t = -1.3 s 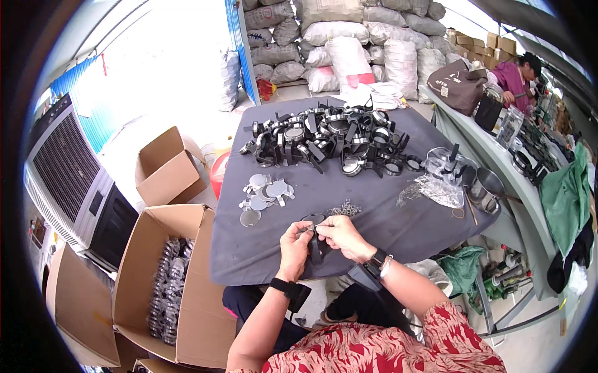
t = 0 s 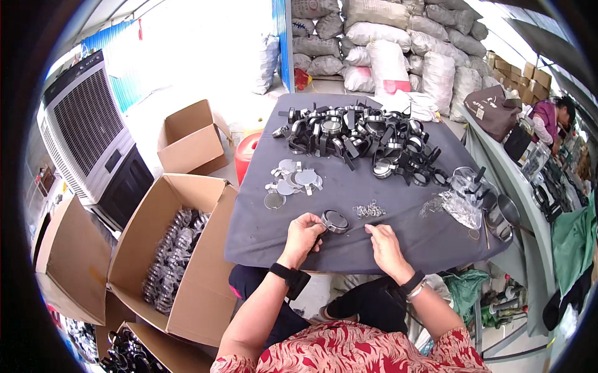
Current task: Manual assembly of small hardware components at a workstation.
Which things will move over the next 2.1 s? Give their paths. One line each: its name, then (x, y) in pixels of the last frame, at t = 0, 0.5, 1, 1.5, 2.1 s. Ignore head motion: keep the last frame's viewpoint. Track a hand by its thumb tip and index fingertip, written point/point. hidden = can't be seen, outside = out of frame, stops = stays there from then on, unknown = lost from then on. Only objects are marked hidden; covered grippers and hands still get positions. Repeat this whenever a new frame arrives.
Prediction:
black ring handle with round metal lid: (334, 222) (332, 221) (331, 225) (328, 225) (324, 232)
left hand: (324, 224)/(322, 224) (322, 225)/(320, 223) (323, 226)/(321, 226) (321, 228)/(321, 229) (329, 239)/(323, 232)
right hand: (374, 238)/(367, 227) (385, 242)/(388, 239) (344, 239)/(341, 232) (334, 232)/(338, 225) (335, 229)/(338, 226)

